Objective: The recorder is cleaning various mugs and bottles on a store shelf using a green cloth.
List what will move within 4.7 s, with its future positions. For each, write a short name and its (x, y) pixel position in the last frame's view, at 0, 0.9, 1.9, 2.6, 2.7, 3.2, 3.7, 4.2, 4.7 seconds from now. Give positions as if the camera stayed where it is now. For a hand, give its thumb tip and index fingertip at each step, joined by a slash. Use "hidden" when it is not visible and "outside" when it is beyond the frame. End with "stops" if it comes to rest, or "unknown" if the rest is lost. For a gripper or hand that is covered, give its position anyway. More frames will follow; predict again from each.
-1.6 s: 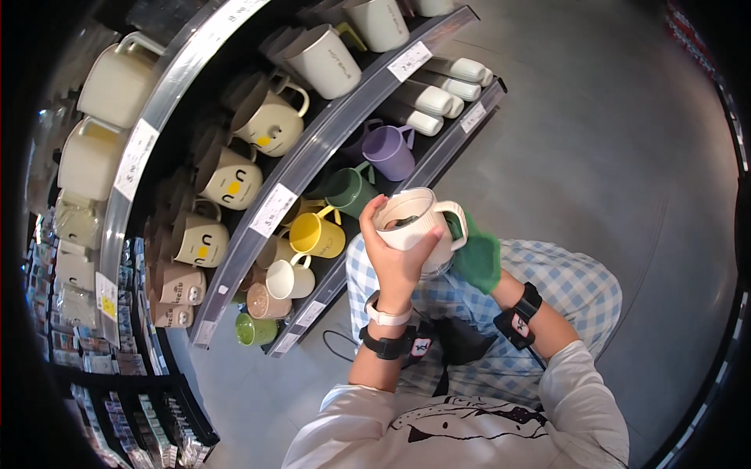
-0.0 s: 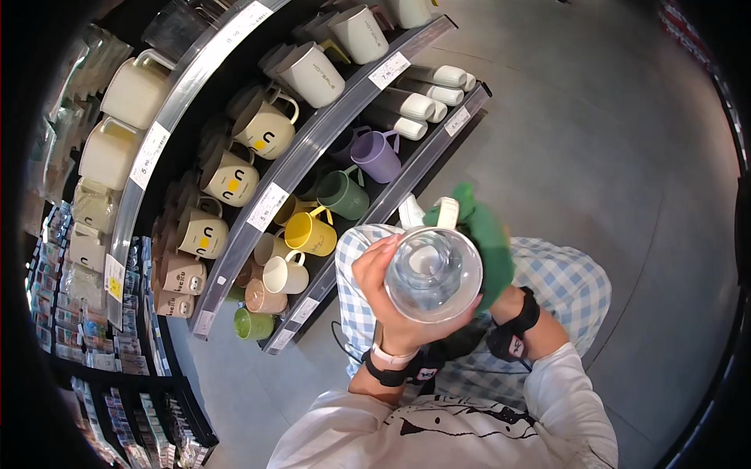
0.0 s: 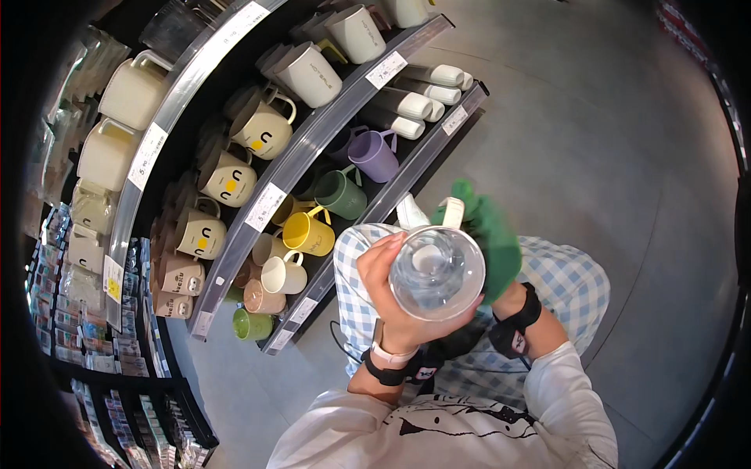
beige ribbed mug with clear base: (437, 271) (385, 256) (368, 263) (352, 252) (355, 254) (385, 276) (380, 286) (353, 225) outside
green cloth: (493, 244) (449, 265) (441, 274) (388, 262) (410, 253) (455, 273) (450, 288) (465, 248) (540, 183)
left hand: (470, 290)/(397, 239) (417, 277)/(335, 251) (393, 271)/(349, 246) (332, 259)/(350, 235) (318, 264)/(348, 232) (384, 311)/(347, 258) (421, 328)/(334, 277) (342, 277)/(296, 189) unknown
right hand: (474, 229)/(462, 211) (423, 229)/(401, 221) (409, 259)/(391, 231) (379, 303)/(371, 269) (391, 294)/(385, 265) (407, 281)/(410, 251) (410, 292)/(408, 262) (441, 241)/(428, 213) (520, 170)/(522, 160)

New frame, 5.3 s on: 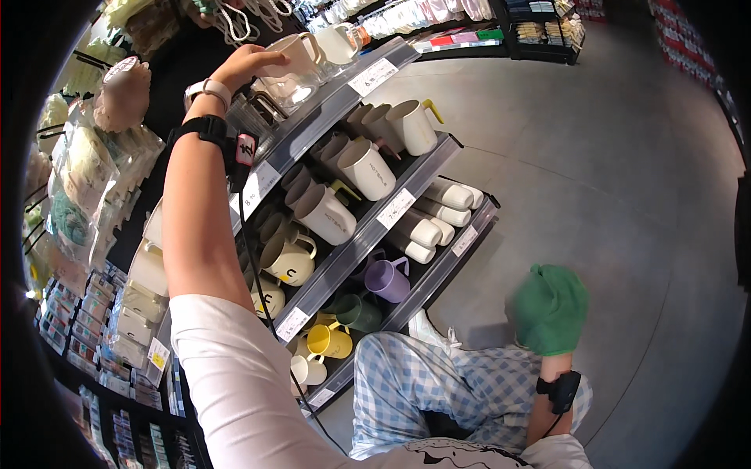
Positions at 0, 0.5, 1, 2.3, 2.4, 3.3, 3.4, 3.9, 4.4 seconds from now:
white ribbed mug with clear base: (337, 47) (337, 47) (337, 47) (342, 442) (346, 437) (348, 405) (363, 409) (371, 427) (420, 433)
green cloth: (549, 308) (543, 307) (538, 302) (430, 415) (430, 405) (433, 407) (443, 403) (463, 369) (427, 383)
left hand: (286, 55)/(277, 62) (284, 81)/(280, 85) (321, 43)/(317, 5) (392, 431)/(388, 393) (392, 420)/(380, 388) (415, 386)/(367, 378) (429, 395)/(398, 382) (437, 418)/(392, 387) (442, 424)/(415, 387)
right hand: (538, 286)/(545, 276) (529, 289)/(537, 277) (520, 284)/(527, 274) (408, 385)/(396, 379) (408, 383)/(394, 379) (414, 365)/(395, 359) (422, 361)/(403, 354) (452, 366)/(448, 346) (434, 386)/(433, 380)

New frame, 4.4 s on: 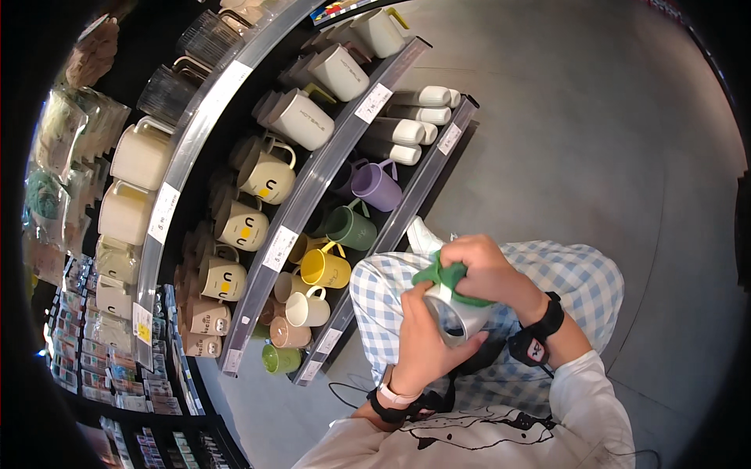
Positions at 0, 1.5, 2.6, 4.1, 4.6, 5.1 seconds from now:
white ribbed mug with clear base: (459, 311) (371, 78) outside hidden hidden hidden
green cloth: (444, 277) (502, 242) (541, 229) (471, 241) (464, 242) (507, 187)
left hand: (472, 329)/(431, 285) (389, 104)/(355, 29) outside (441, 231)/(460, 229) (454, 233)/(460, 224) (453, 212)/(458, 213)
right hand: (452, 278)/(450, 270) (513, 197)/(507, 204) (555, 201)/(549, 205) (453, 252)/(448, 221) (451, 268)/(447, 247) (491, 196)/(488, 184)

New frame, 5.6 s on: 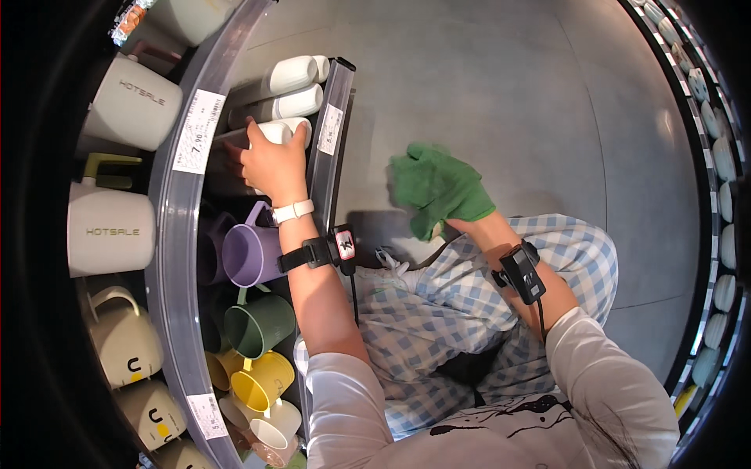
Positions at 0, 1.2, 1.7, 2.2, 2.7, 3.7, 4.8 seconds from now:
green cloth: (438, 188) (465, 231) (480, 190) (513, 203) (557, 310) hidden hidden
white capsule-shaped bottle: (256, 140) (417, 245) (451, 255) (477, 271) (483, 335) (547, 385) (429, 311)
left hand: (294, 129)/(248, 118) (388, 275)/(436, 253) (461, 288)/(436, 239) (487, 317)/(477, 262) (494, 365)/(460, 347) (518, 395)/(511, 323) (451, 329)/(425, 283)
right hand: (423, 173)/(414, 156) (425, 262)/(412, 219) (440, 231)/(425, 197) (476, 208)/(467, 177) (520, 323)/(524, 276) unknown

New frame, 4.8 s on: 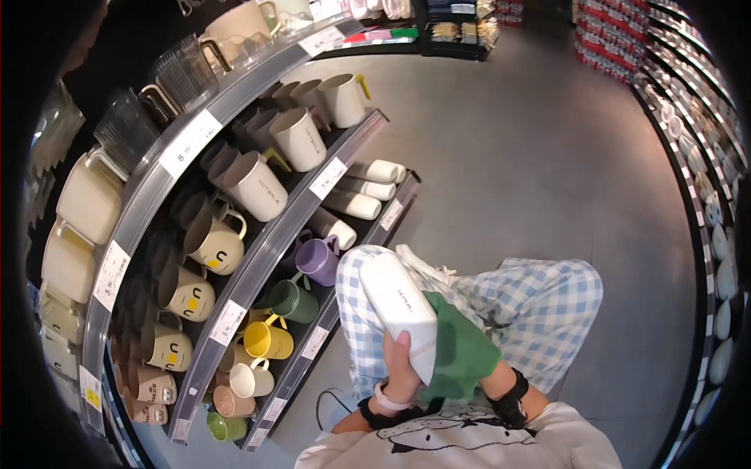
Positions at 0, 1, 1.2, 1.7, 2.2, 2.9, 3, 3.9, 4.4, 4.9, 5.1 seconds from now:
green cloth: hidden (550, 286) (555, 295) (557, 288) (552, 276) (396, 278) (395, 276) (449, 278) (450, 251) (450, 285) (437, 296)
white capsule-shaped bottle: (402, 312) (460, 229) (459, 233) (458, 224) stops
white capsule-shaped bottle: (330, 226) (330, 226) (330, 226) (330, 226) (323, 217) (388, 249) (389, 249) (415, 266) (430, 267) (425, 267) (416, 259)
left hand: (411, 332)/(408, 309) (460, 227)/(460, 236) (459, 233)/(457, 243) (369, 204)/(357, 207) (326, 208)/(321, 221) (374, 291)/(384, 282) (376, 291)/(386, 282) (419, 281)/(417, 271) (441, 295)/(427, 262) (422, 279)/(414, 257) (416, 273)/(404, 256)

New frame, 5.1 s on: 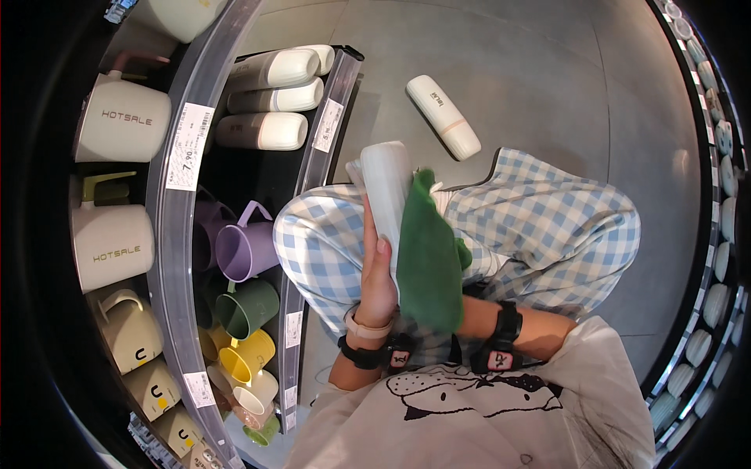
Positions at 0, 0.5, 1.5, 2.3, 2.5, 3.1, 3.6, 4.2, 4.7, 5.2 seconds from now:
green cloth: (431, 252) (427, 182) (432, 172) (475, 196) (394, 234) (403, 185) (416, 263) (440, 217) (516, 205) (480, 220)
white capsule-shaped bottle: (387, 217) (416, 240) (423, 246) (398, 223) (387, 204) (369, 225) (347, 209) (394, 184) (411, 129) (440, 130)
left hand: (392, 240)/(366, 197) (427, 248)/(401, 202) (445, 257)/(410, 211) (424, 276)/(377, 200) (425, 250)/(363, 198) (347, 251)/(376, 204) (335, 233)/(369, 202) (332, 168)/(374, 152) (414, 125)/(380, 129) (293, 93)/(274, 97)
right hand: (398, 268)/(397, 243) (399, 190)/(394, 178) (398, 191)/(395, 160) (458, 218)/(459, 176) (396, 257)/(413, 162) (418, 167)/(399, 172) (396, 316)/(361, 278) (447, 186)/(431, 189) (500, 214)/(482, 198) (476, 247)/(471, 221)

